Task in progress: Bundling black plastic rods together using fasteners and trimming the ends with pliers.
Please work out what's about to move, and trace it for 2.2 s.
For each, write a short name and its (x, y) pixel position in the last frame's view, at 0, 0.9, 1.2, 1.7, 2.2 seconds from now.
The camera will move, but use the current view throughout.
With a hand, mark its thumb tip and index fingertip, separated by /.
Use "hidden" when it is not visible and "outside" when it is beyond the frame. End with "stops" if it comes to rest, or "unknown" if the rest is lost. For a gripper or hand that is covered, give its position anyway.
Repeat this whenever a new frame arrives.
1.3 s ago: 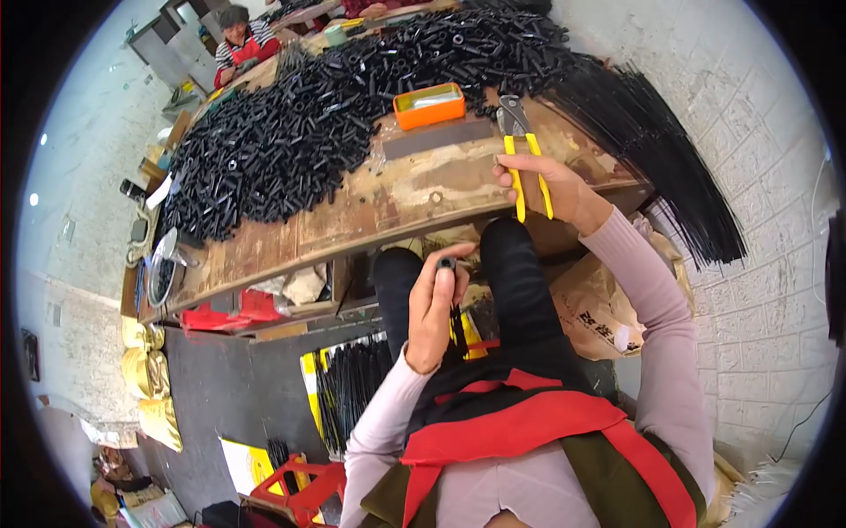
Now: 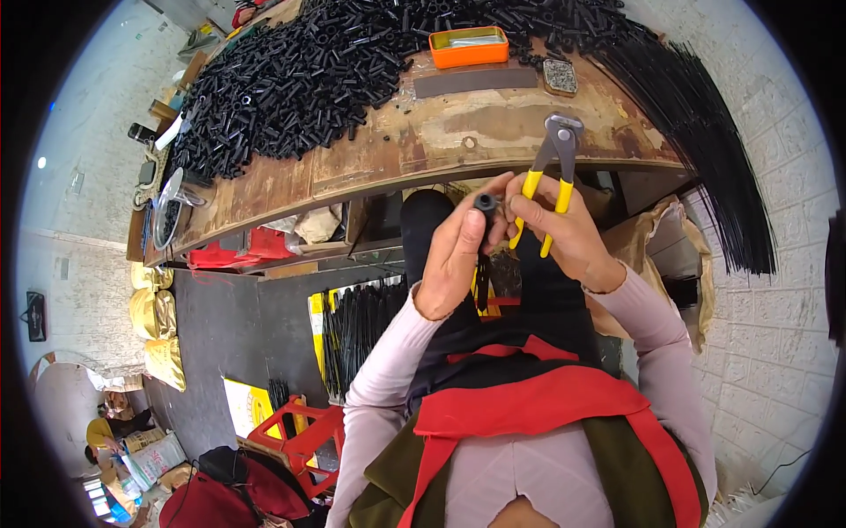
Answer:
yellow-handled pliers: (553, 172) (537, 162) (534, 212) (544, 237) (539, 272)
bundle of black rods with tube fastener: (485, 222) (481, 225) (462, 212) (482, 223) (476, 252)
left hand: (473, 208)/(503, 184) (465, 207)/(499, 175) (441, 195)/(481, 175) (471, 210)/(501, 213) (467, 245)/(503, 216)
right hand: (514, 201)/(506, 201) (502, 208)/(499, 199) (532, 223)/(538, 225) (550, 251)/(528, 232) (548, 298)/(548, 319)

